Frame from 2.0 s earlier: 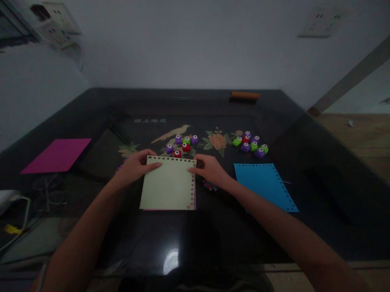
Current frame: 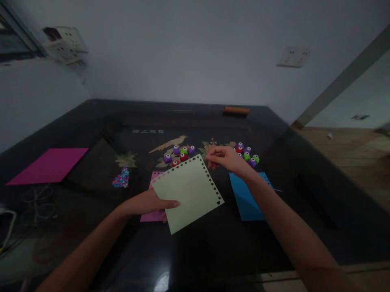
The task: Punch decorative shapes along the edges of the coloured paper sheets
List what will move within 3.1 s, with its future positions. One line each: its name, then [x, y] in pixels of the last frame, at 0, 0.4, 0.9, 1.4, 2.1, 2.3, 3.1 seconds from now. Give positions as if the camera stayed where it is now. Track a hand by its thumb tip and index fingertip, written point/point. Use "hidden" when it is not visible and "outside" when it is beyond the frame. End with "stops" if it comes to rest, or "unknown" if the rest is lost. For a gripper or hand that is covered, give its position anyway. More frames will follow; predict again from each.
pale green paper sheet: [188, 191] [184, 185] [186, 189] [187, 192] [188, 186] [188, 183] hidden
green craft punch: [184, 151] [184, 151] [184, 151] [184, 150] [219, 149] [234, 170] [222, 181]
left hand: [179, 204]/[184, 193] [176, 198]/[181, 186] [177, 201]/[183, 184] [177, 204]/[183, 184] [182, 200]/[185, 185] [185, 196]/[182, 209] unknown
right hand: [206, 158]/[207, 161] [194, 147]/[193, 147] [183, 152]/[184, 151] [183, 154]/[183, 151] [214, 155]/[217, 145] [230, 174]/[231, 165] [225, 183]/[222, 175]

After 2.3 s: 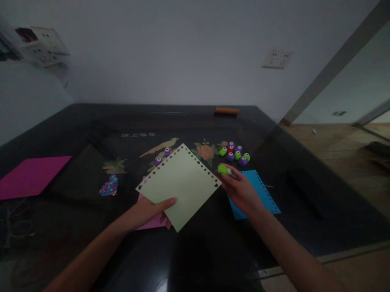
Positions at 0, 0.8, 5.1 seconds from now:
pale green paper sheet: [179, 186] hidden [174, 194]
green craft punch: [224, 170] [213, 181] [216, 185]
right hand: [220, 174]/[222, 165] [216, 183]/[213, 176] [211, 190]/[214, 186]

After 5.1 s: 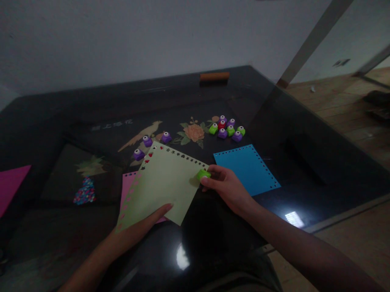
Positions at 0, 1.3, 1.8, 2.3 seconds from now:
left hand: [162, 198]/[164, 192] [167, 199]/[162, 186] [167, 202]/[164, 190] [165, 209]/[166, 197]

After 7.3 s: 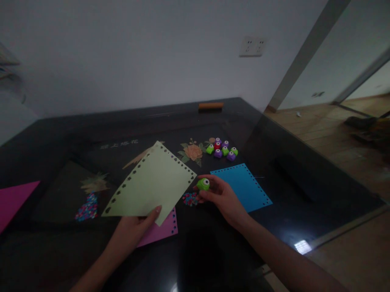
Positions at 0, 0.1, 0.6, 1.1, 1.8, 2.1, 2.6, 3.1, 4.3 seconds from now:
pale green paper sheet: [154, 182] [155, 182] [160, 183] [162, 185] [162, 183] [162, 182] [174, 185] [182, 191] [188, 191]
green craft punch: [204, 184] [204, 182] [223, 160] [219, 159] stops
left hand: [156, 205]/[154, 202] [158, 204]/[157, 202] [161, 206]/[160, 201] [162, 206]/[160, 199] [163, 206]/[164, 207] [162, 206]/[164, 207] [167, 209]/[169, 209] [166, 206]/[171, 205] [164, 202]/[166, 197]
right hand: [198, 194]/[199, 179] [199, 191]/[200, 178] [217, 165]/[219, 155] [218, 162]/[216, 155] [219, 160]/[216, 154] [223, 156]/[221, 153] [209, 178]/[205, 184] [204, 188]/[208, 188] [207, 186]/[209, 182]

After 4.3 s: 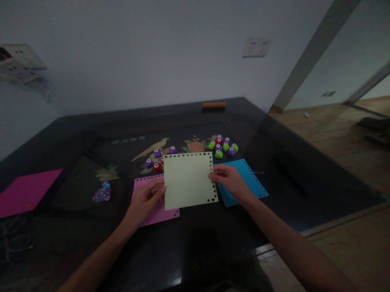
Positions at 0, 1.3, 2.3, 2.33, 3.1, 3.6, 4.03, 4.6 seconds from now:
pale green paper sheet: [190, 180] [249, 160] [241, 178] [241, 178] [240, 179] stops
left hand: [168, 187]/[170, 184] [217, 202]/[224, 196] [216, 201]/[223, 188] stops
right hand: [207, 176]/[209, 173] [263, 161]/[265, 159] [253, 172]/[253, 165] [253, 172]/[253, 165] [253, 173]/[253, 166] [253, 173]/[253, 165] [253, 173]/[252, 166] [255, 171]/[256, 165]

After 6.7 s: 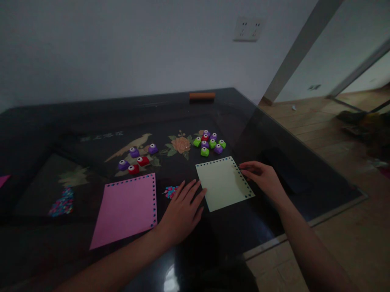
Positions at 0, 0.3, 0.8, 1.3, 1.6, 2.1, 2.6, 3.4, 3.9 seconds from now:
left hand: [201, 206]/[208, 191] [204, 210]/[211, 192] [128, 188]/[139, 179] [115, 192]/[119, 179] [122, 198]/[121, 179] [122, 199]/[122, 181] [122, 199]/[122, 180] [108, 191]/[109, 183] [102, 188]/[109, 181]
right hand: [241, 171]/[240, 167] [241, 171]/[241, 166] [241, 166]/[239, 161] [161, 184]/[156, 174] [152, 190]/[149, 174] [152, 192]/[149, 176] [151, 191]/[151, 178] [153, 189]/[154, 183] [145, 193]/[148, 194]

